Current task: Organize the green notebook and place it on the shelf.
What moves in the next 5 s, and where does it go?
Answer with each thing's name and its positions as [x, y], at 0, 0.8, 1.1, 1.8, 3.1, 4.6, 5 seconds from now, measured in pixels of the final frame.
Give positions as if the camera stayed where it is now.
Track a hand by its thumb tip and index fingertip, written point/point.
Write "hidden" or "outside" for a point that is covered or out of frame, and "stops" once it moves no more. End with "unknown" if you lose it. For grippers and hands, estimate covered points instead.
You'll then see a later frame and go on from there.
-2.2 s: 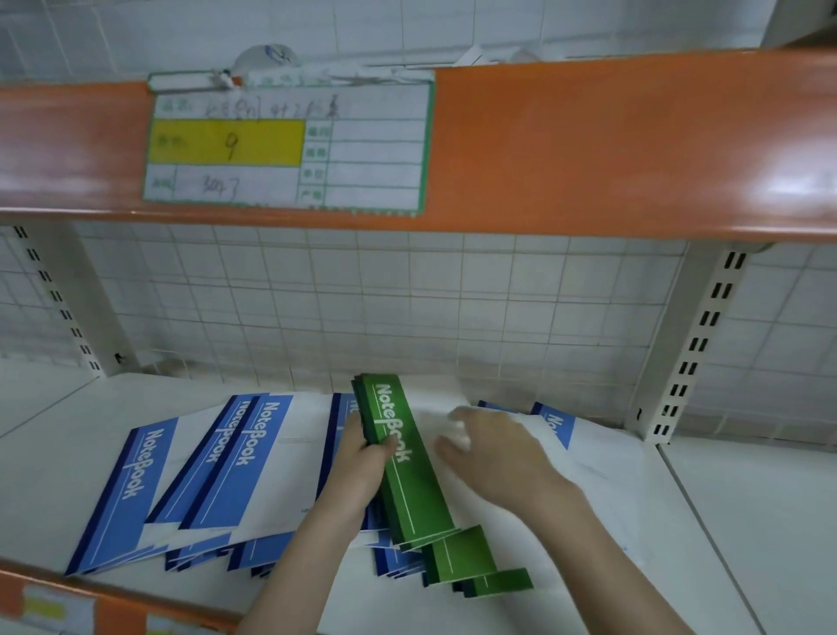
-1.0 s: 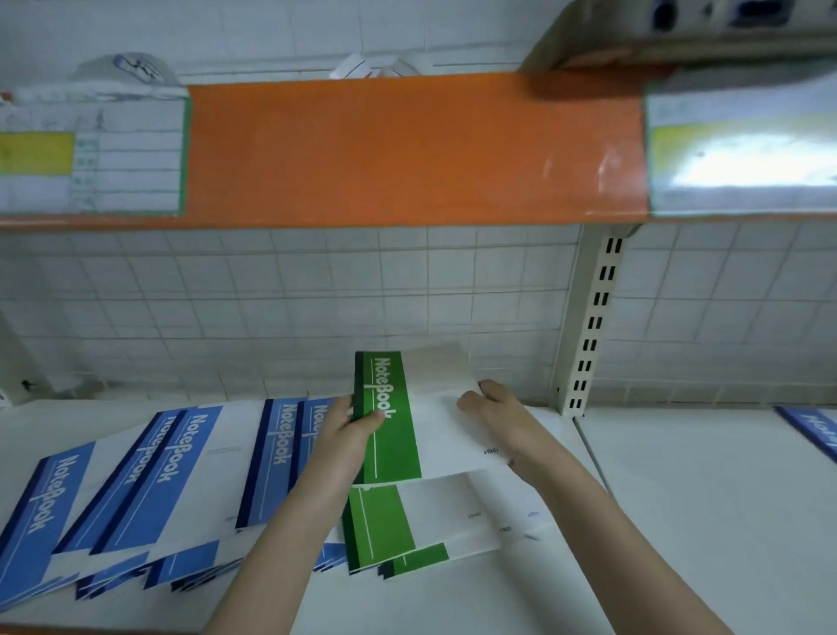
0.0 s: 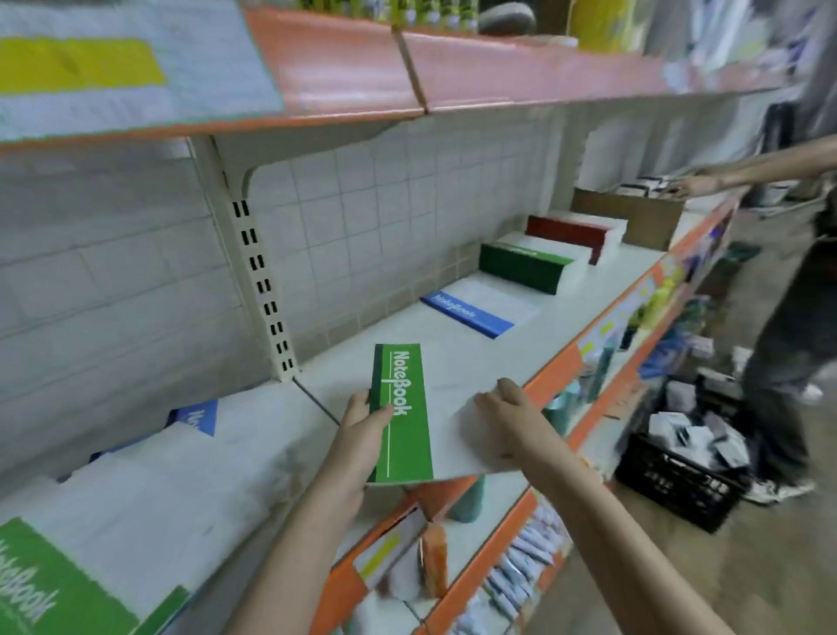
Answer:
green and white notebook bundle: [435, 412] [716, 381] [759, 368] [694, 263] [562, 234] [545, 249] [545, 249]
left hand: [389, 402]/[393, 391] [670, 366]/[672, 356] [715, 350]/[715, 343] [660, 257]/[667, 250] [535, 241]/[545, 238] [528, 251]/[523, 242] [532, 259]/[531, 253]
right hand: [481, 395]/[491, 405] [755, 381]/[764, 375] [800, 367]/[796, 362] [720, 257]/[711, 263] [553, 230]/[557, 235] [542, 250]/[526, 244] [544, 251]/[528, 252]

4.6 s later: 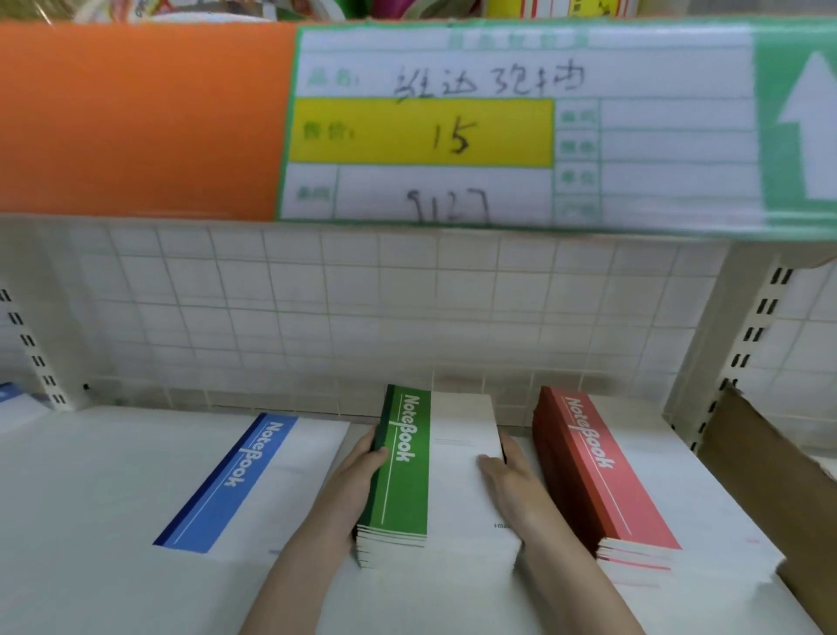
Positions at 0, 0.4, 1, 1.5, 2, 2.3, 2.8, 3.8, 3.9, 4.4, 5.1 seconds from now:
left hand: [392, 446]/[403, 425] [387, 464]/[397, 452] [350, 434]/[363, 421] [132, 527]/[147, 494] outside outside outside outside outside outside outside
right hand: [479, 462]/[477, 431] [481, 465]/[480, 447] [457, 441]/[473, 404] [201, 510]/[208, 452] outside outside outside outside outside outside outside

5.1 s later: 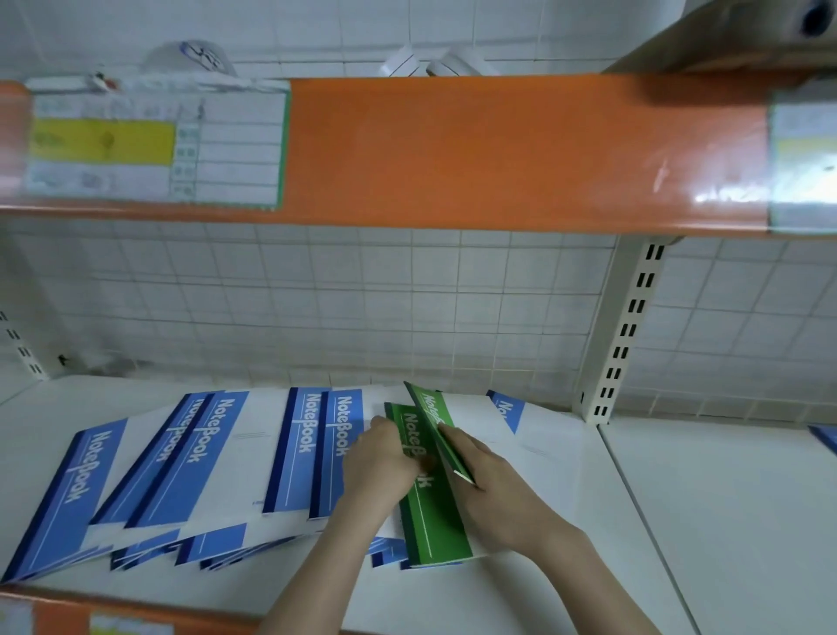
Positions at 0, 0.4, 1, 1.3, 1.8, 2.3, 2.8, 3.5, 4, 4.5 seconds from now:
green and white notebook bundle: [451, 471] [439, 430] [433, 428] [416, 400] [455, 409] [793, 573] outside hidden hidden outside
left hand: [428, 451]/[401, 436] [404, 391]/[409, 387] [390, 382]/[408, 369] [382, 371]/[391, 358] [424, 400]/[426, 392] [700, 498]/[709, 514] outside unknown
right hand: [450, 461]/[435, 415] [432, 441]/[428, 402] [468, 419]/[489, 436] [441, 402]/[446, 377] [498, 420]/[495, 421] outside unknown

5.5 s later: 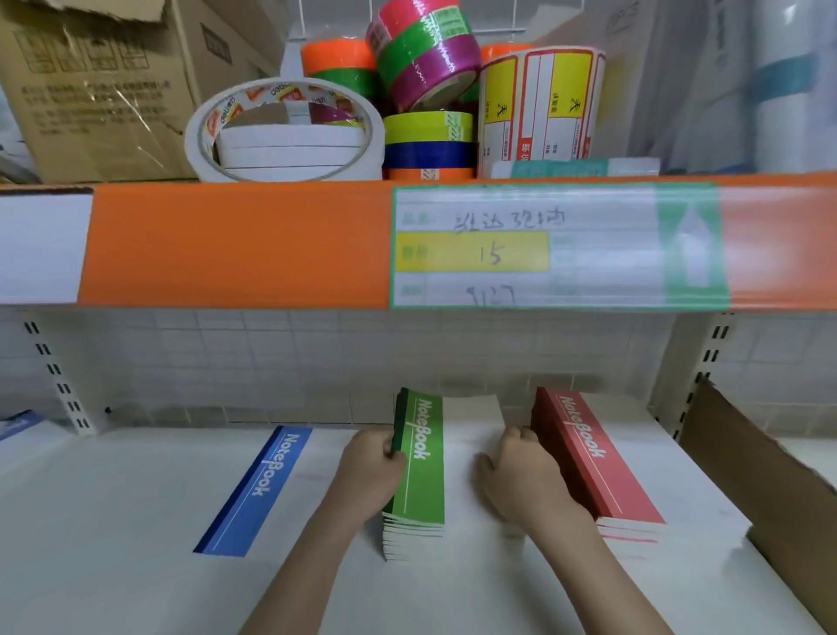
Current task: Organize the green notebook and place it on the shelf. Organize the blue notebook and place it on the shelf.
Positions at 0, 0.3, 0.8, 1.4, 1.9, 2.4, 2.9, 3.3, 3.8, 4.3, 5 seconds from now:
left hand: [395, 454]/[407, 461] [399, 454]/[415, 459] [390, 430]/[399, 451] [169, 550]/[182, 522] outside outside outside outside outside outside outside
right hand: [483, 446]/[504, 434] [483, 447]/[503, 437] [471, 439]/[506, 405] [234, 536]/[236, 483] outside outside outside outside outside outside outside

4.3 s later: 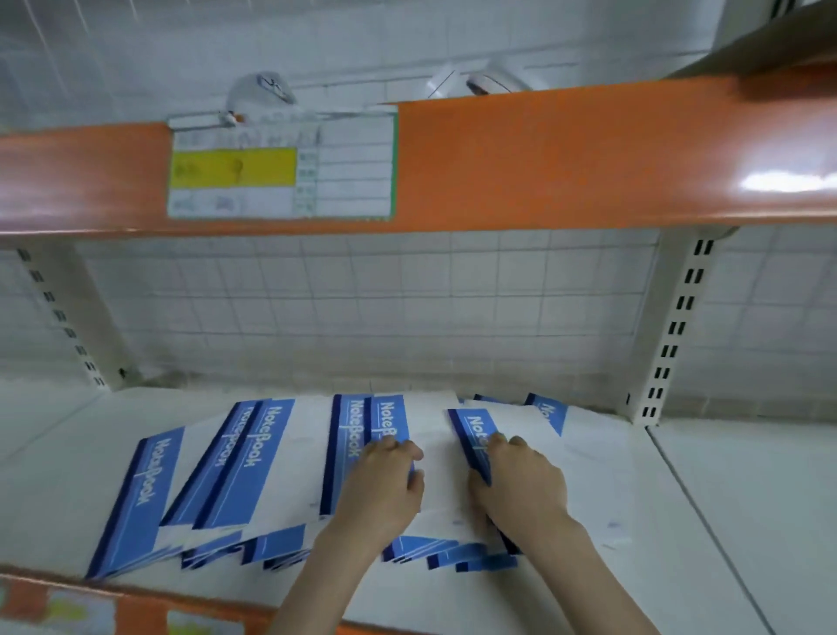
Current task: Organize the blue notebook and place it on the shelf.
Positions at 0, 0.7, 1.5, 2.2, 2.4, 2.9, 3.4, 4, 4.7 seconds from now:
blue and white notebook bundle: [523, 465] [486, 438] [411, 426] [379, 443] [370, 439] [405, 462] [411, 380] [393, 388] [307, 444]
left hand: [422, 457]/[425, 438] [423, 465]/[386, 420] [367, 444]/[392, 430] [363, 444]/[337, 417] [354, 442]/[341, 408] [364, 455]/[349, 429] [365, 403]/[363, 378] [360, 409]/[356, 399] [272, 441]/[241, 444]
right hand: [473, 456]/[488, 441] [465, 417]/[462, 397] [381, 424]/[394, 428] [372, 431]/[369, 424] [359, 423]/[358, 378] [375, 441]/[369, 416] [434, 394]/[438, 377] [424, 392]/[421, 375] [330, 432]/[340, 431]

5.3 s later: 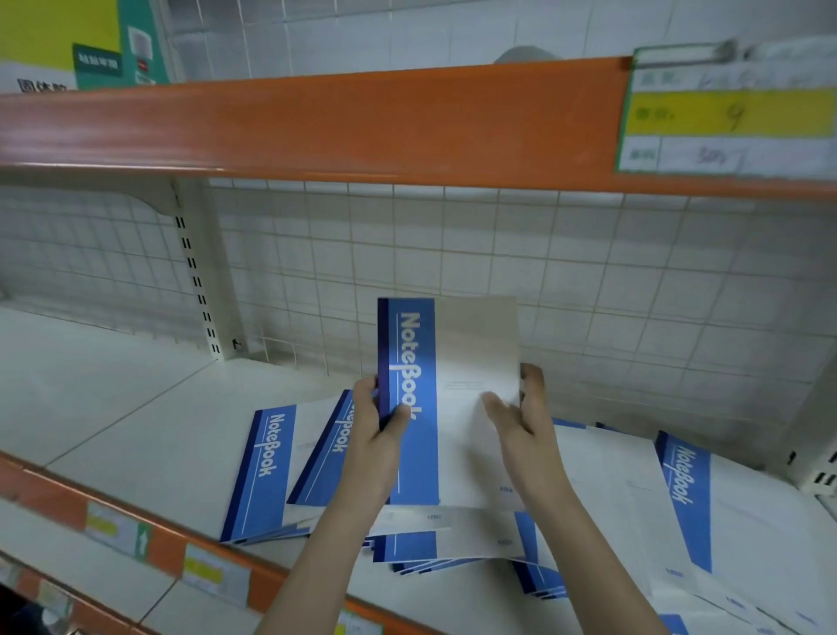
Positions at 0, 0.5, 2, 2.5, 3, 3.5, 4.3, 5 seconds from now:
blue and white notebook bundle: [449, 401] [457, 408] outside outside outside outside outside outside
left hand: [407, 402]/[403, 382] [444, 418]/[427, 396] outside outside outside outside outside outside
right hand: [484, 386]/[493, 363] [502, 407]/[487, 394] outside outside outside outside outside outside

